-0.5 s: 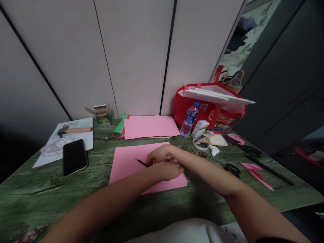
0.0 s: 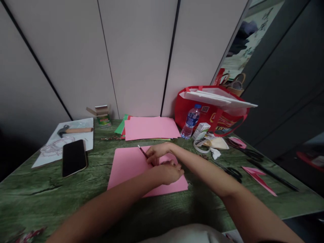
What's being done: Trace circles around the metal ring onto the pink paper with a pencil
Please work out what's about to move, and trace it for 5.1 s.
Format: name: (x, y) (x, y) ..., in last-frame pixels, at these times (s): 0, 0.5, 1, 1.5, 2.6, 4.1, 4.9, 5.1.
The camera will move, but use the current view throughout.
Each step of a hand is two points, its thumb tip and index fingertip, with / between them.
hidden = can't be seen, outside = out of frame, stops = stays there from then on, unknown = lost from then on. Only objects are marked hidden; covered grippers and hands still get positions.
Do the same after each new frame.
red pencil: (145, 155) (163, 146) (166, 144) (166, 145) (167, 145) (166, 145) (144, 149) (140, 152)
metal ring: hidden (169, 170) (169, 170) (158, 173) (147, 174) stops
left hand: (174, 175)/(178, 175) (169, 181)/(177, 176) (163, 177)/(167, 179) (149, 186)/(156, 186) (139, 185)/(146, 186) (141, 184)/(147, 183) (151, 187)/(157, 184) (151, 187)/(158, 184)
right hand: (148, 165)/(151, 165) (160, 147)/(161, 149) (162, 142)/(165, 146) (162, 144)/(164, 145) (164, 143)/(165, 145) (162, 142)/(165, 146) (140, 149)/(143, 152) (137, 152)/(140, 156)

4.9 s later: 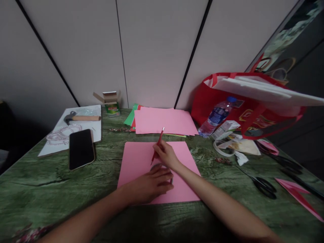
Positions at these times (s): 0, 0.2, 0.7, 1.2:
red pencil: (157, 145) (153, 149) (153, 150) (168, 148)
right hand: (153, 145)/(156, 149) (150, 149)/(153, 153) (150, 150)/(155, 155) (164, 146)/(169, 152)

